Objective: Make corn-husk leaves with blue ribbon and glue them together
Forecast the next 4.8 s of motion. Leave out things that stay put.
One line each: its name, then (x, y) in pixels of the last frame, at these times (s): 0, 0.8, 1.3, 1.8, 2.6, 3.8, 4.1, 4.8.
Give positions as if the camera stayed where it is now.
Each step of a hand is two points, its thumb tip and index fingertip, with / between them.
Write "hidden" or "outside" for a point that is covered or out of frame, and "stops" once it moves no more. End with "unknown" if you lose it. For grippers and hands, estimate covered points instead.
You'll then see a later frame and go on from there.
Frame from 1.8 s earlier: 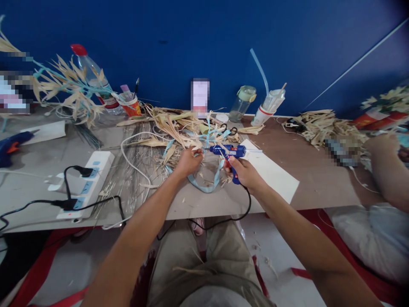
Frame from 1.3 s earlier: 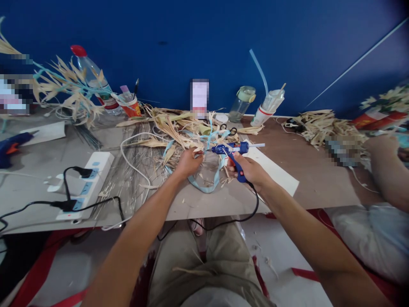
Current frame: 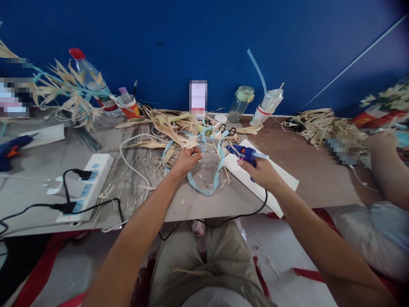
blue hot glue gun: (247, 156) (237, 153) (237, 154) (238, 154) (252, 171) (255, 165) stops
left hand: (203, 155)/(201, 154) (206, 158)/(205, 156) (205, 158)/(204, 156) (205, 157)/(204, 155) (205, 156)/(202, 154) (202, 157)/(200, 164) (203, 158)/(203, 163) (203, 152)/(200, 153)
right hand: (239, 161)/(240, 163) (236, 151)/(231, 165) (234, 155)/(235, 170) (235, 153)/(234, 169) (255, 174)/(258, 166) (206, 153)/(205, 155) (207, 154)/(206, 155) (208, 151)/(206, 148)

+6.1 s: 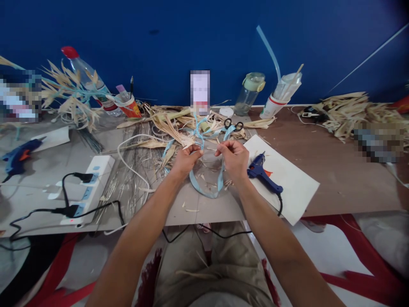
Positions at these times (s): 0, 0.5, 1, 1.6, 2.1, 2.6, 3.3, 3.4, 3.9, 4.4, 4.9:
left hand: (204, 152)/(200, 150) (204, 152)/(200, 150) (205, 153)/(200, 151) (204, 151)/(199, 149) (206, 152)/(201, 151) (208, 156)/(207, 158) (206, 160)/(206, 164) (206, 160)/(207, 165) (207, 155)/(203, 154) (205, 157)/(205, 160) (208, 155)/(205, 154)
right hand: (219, 145)/(221, 148) (229, 138)/(222, 142) (259, 132)/(231, 130) (234, 136)/(228, 147) (220, 143)/(217, 146) (208, 151)/(209, 153) (211, 154)/(210, 156) (212, 154)/(210, 156) (215, 147)/(214, 145) (207, 152)/(209, 155) (218, 145)/(221, 154)

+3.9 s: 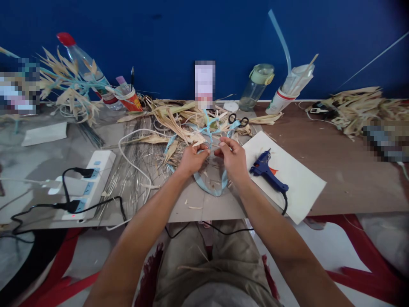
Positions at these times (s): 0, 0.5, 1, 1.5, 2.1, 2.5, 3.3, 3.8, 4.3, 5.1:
left hand: (211, 151)/(207, 150) (209, 153)/(209, 157) (212, 152)/(209, 150) (214, 152)/(209, 150) (215, 153)/(210, 152) (216, 153)/(210, 152) (217, 154)/(210, 152) (218, 158)/(212, 156) stops
right hand: (220, 143)/(218, 140) (211, 148)/(213, 151) (223, 140)/(226, 150) (218, 144)/(225, 145) (220, 140)/(225, 153) (216, 147)/(219, 145) (221, 140)/(220, 147) (218, 151)/(216, 151) (218, 155)/(221, 155) (217, 153)/(218, 152)

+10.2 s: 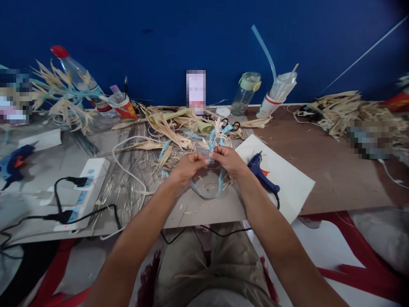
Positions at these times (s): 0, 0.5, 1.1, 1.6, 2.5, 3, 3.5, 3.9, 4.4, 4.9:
corn-husk leaf branch with blue ribbon: (212, 148) (210, 149) (199, 145) (210, 147) (212, 148) (213, 147) (209, 148) (210, 148) (209, 148) (212, 147)
left hand: (211, 162)/(206, 163) (211, 164)/(207, 163) (205, 156)/(198, 156) (211, 162)/(203, 163) (209, 165)/(203, 165) (214, 165)/(205, 165) (213, 165)/(205, 165) (215, 165)/(206, 166) (211, 164)/(205, 165) (213, 166)/(208, 167)
right hand: (209, 155)/(216, 158) (209, 155)/(212, 157) (211, 151)/(206, 152) (209, 156)/(211, 155) (210, 156)/(210, 158) (208, 156)/(216, 159) (213, 151)/(211, 156) (209, 156)/(215, 159) (209, 155)/(208, 159) (206, 154)/(212, 158)

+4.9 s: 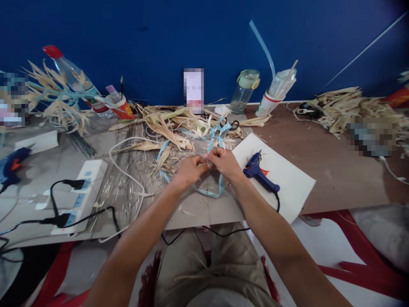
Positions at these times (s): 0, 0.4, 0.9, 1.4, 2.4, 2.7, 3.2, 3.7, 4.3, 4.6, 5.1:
corn-husk leaf branch with blue ribbon: (210, 147) (208, 148) (218, 146) (215, 147) (214, 147) (216, 146) (215, 146) (210, 147) (215, 144) (218, 144) (219, 146)
right hand: (204, 154)/(210, 159) (207, 157)/(209, 159) (213, 151)/(220, 155) (207, 153)/(217, 157) (209, 156)/(219, 159) (206, 156)/(216, 158) (206, 155)/(216, 159) (210, 158)/(211, 160) (208, 153)/(217, 157) (210, 153)/(218, 157) (208, 157)/(213, 159)

